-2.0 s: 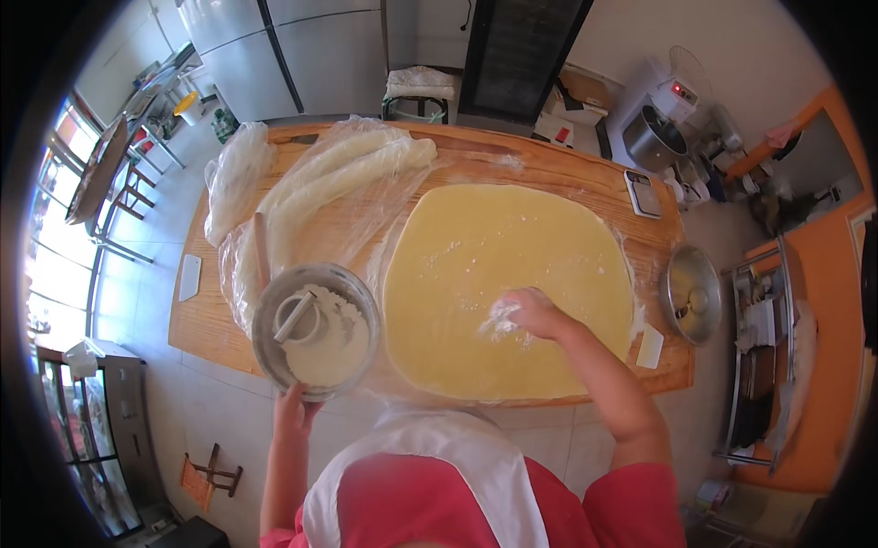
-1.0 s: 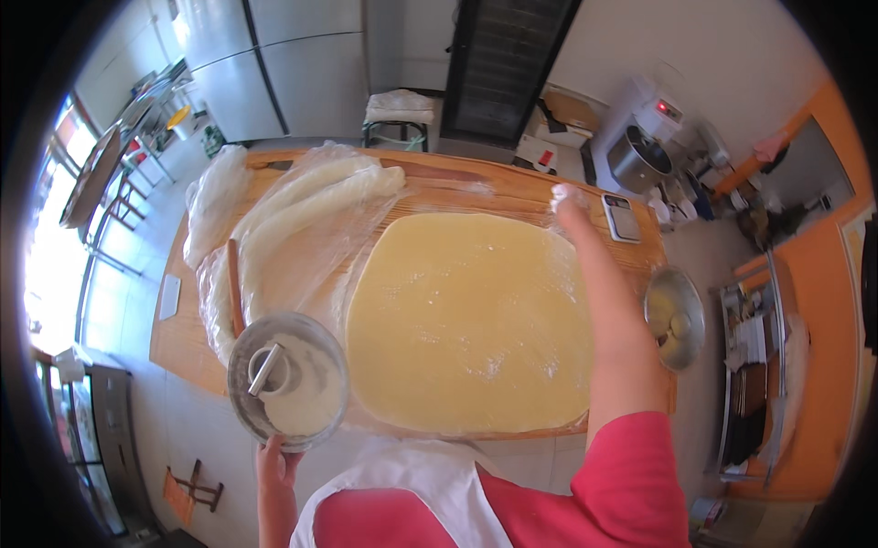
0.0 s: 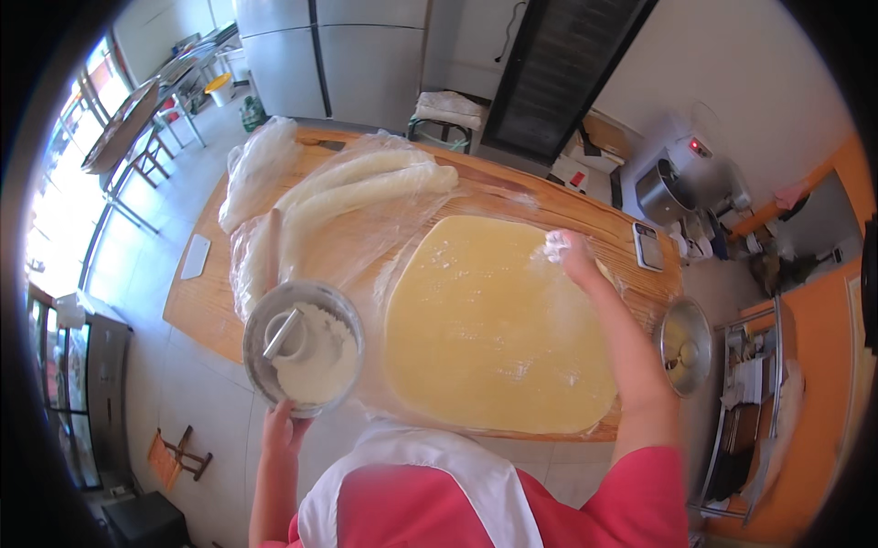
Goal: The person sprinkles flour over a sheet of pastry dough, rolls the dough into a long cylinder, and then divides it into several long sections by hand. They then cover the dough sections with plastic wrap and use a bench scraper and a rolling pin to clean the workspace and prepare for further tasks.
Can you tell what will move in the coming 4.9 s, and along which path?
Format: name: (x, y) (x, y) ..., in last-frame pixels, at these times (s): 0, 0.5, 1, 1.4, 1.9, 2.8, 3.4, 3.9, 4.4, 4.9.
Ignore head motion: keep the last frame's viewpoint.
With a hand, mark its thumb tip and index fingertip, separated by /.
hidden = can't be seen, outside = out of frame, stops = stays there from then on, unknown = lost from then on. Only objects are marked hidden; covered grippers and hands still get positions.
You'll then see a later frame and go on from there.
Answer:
metal flour bowl with sifter: (303, 348) (263, 370) (234, 364) (218, 319) (211, 306) stops
yellow pastry dough: (497, 326) (497, 326) (497, 326) (497, 326) (497, 326) (519, 320) stops
left hand: (291, 401)/(294, 390) (274, 423)/(277, 412) (258, 412)/(262, 403) (229, 349)/(236, 342) (222, 351)/(222, 349) (496, 231)/(499, 224) (490, 244)/(487, 243) (473, 236)/(473, 233) (468, 237)/(470, 231) (505, 240)/(509, 237)
right hand: (551, 254)/(543, 245) (441, 326)/(439, 317) (483, 372)/(481, 326) (521, 350)/(530, 342) (555, 346)/(561, 346) (542, 244)/(539, 237) (549, 257)/(551, 257) (567, 253)/(568, 252) (569, 262)/(568, 256) (560, 259)/(559, 254)

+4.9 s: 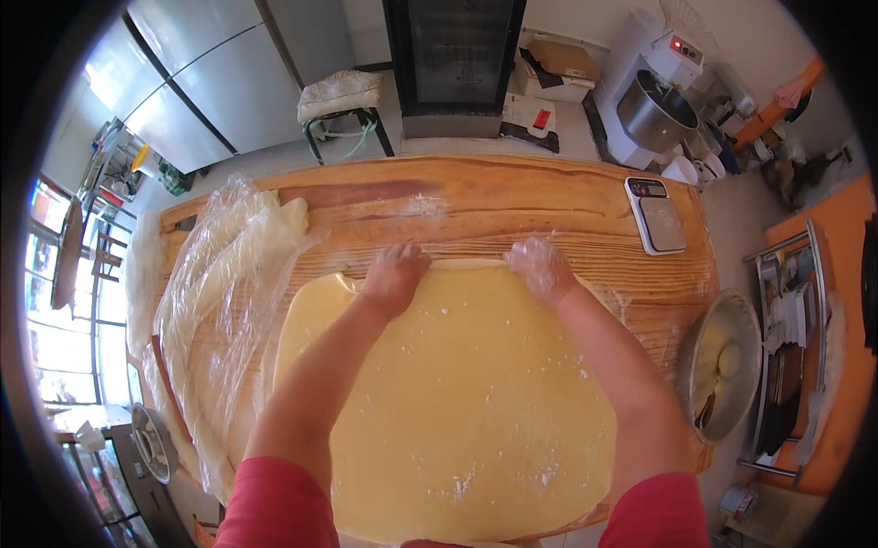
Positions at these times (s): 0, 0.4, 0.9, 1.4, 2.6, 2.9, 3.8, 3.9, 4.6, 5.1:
yellow pastry dough: (450, 395) (455, 399) (447, 404) (451, 403) (459, 411) (467, 413) (452, 432) (447, 434) (427, 429) (457, 426)
left hand: (417, 272)/(424, 261) (356, 317)/(361, 305) (334, 322)/(335, 313) (312, 311)/(314, 305) (420, 314)/(422, 300) (406, 333)/(410, 315) (323, 333)/(321, 312) (306, 333)/(307, 315) (304, 350)/(300, 338) (446, 352)/(455, 327)
right hand: (515, 270)/(512, 261) (540, 283)/(541, 279) (555, 297)/(553, 291) (574, 293)/(569, 286) (586, 283)/(587, 281) (598, 324)/(592, 308) (598, 347)/(602, 319) (593, 348)/(595, 320) (602, 346)/(592, 326) (615, 336)/(613, 317)

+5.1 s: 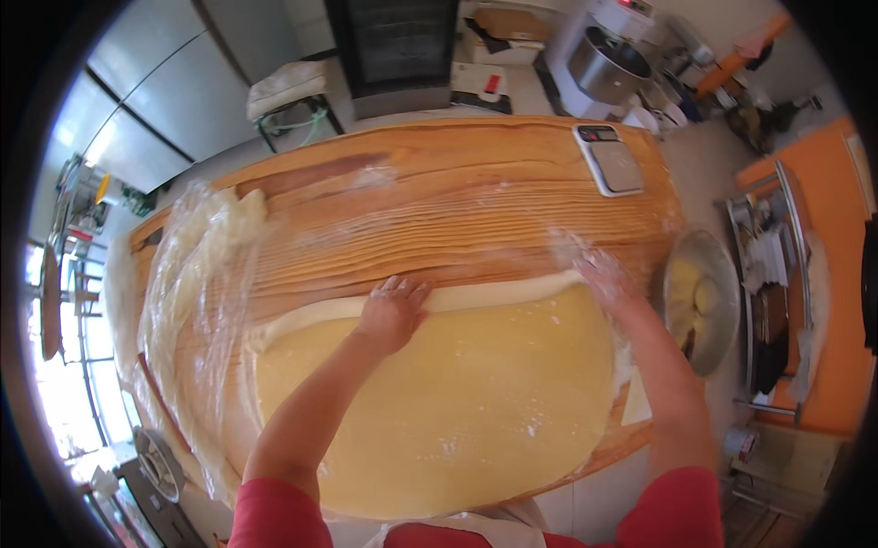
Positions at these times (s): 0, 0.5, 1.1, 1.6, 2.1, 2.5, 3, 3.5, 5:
yellow pastry dough: (439, 390) (458, 391) (470, 401) (457, 414) (425, 412) (403, 416) (409, 416) (422, 428) (480, 438)
left hand: (416, 316)/(421, 290) (456, 325)/(458, 297) (482, 368)/(499, 346) (490, 408)/(505, 388) (264, 336)/(262, 320) (275, 342)/(273, 326) (288, 374)/(283, 358) (279, 397)/(277, 382) (512, 431)/(515, 404)
right hand: (584, 284)/(580, 265) (576, 301)/(568, 280) (584, 334)/(579, 316) (585, 366)/(587, 346) (485, 360)/(483, 327) (416, 340)/(413, 319) (398, 361)/(396, 346) (429, 395)/(416, 371) (583, 410)/(588, 386)

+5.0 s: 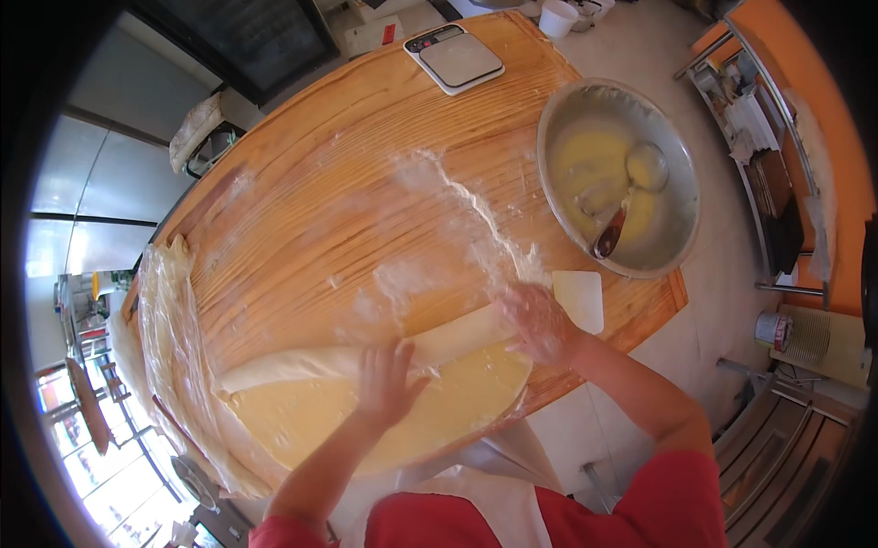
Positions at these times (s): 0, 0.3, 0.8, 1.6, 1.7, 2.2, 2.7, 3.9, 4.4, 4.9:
yellow pastry dough: (384, 386) (374, 391) (345, 390) (331, 403) (328, 408) (344, 396) (384, 383) (386, 393) (397, 403) (398, 415)
left hand: (425, 373)/(413, 344) (456, 360)/(457, 339) (252, 376)/(234, 364) (277, 414)/(256, 399) (276, 415)/(251, 396) (243, 432)/(232, 423) (293, 454)/(293, 452) (370, 393)/(360, 369) (401, 402)/(392, 379) (440, 418)/(434, 382)
right hand: (511, 335)/(501, 307) (532, 350)/(523, 330) (459, 328)/(438, 303) (354, 378)/(332, 355) (337, 379)/(316, 357) (313, 387)/(298, 373) (563, 356)/(572, 348) (520, 339)/(512, 303) (514, 368)/(513, 343) (521, 382)/(517, 357)

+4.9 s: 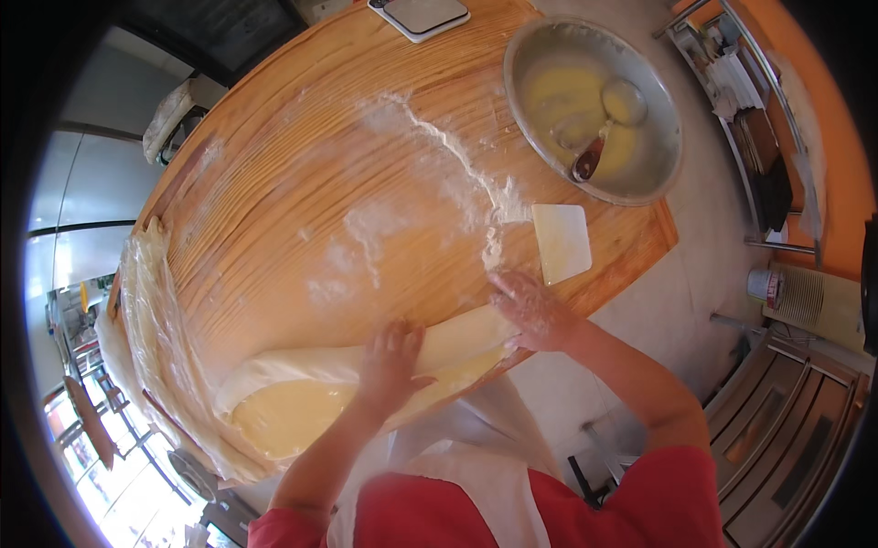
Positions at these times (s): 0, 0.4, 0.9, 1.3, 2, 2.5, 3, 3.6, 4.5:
yellow pastry dough: (377, 375) (367, 360) (316, 370) (304, 395) (338, 400) (332, 375) (369, 374) (398, 396) (342, 321)
left hand: (423, 376)/(412, 337) (444, 336)/(440, 306) (245, 400)/(228, 384) (262, 420)/(249, 408) (286, 461)/(280, 448) (283, 408)/(268, 385) (339, 404)/(328, 383) (395, 422)/(374, 391) (357, 373)/(322, 346)
right hand: (504, 331)/(496, 303) (577, 285)/(570, 260) (328, 353)/(306, 333) (314, 383)/(298, 369) (348, 397)/(330, 387) (426, 329)/(408, 292) (456, 339)/(435, 322) (524, 338)/(510, 312) (367, 295)/(381, 267)

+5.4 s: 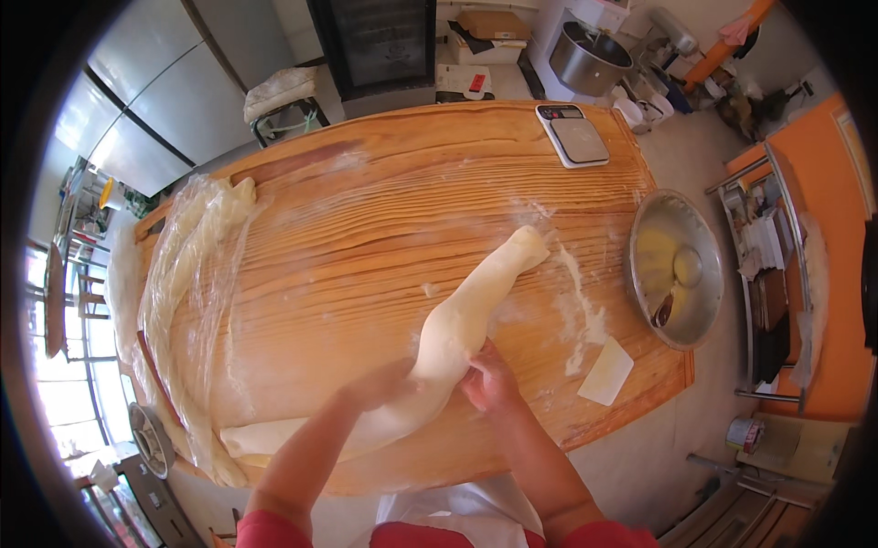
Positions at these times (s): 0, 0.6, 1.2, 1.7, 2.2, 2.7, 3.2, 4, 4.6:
yellow pastry dough: (429, 374) (438, 393) (482, 353) (409, 378) (399, 402) (409, 388) (399, 415) (396, 401) (411, 380)
left hand: (428, 401)/(428, 379) (391, 483)/(422, 472) (481, 386)/(473, 354) (305, 445)/(293, 414) (325, 478)/(308, 449) (346, 478)/(364, 456) (301, 525)/(329, 498) (303, 518)/(322, 495) (308, 465)/(282, 431)
right hand: (471, 351)/(458, 331) (561, 233)/(527, 218) (650, 136)/(643, 132) (401, 405)/(383, 373) (380, 449)/(361, 428) (365, 451)/(363, 426) (497, 349)/(458, 321) (534, 284)/(513, 266) (517, 303)/(508, 293)

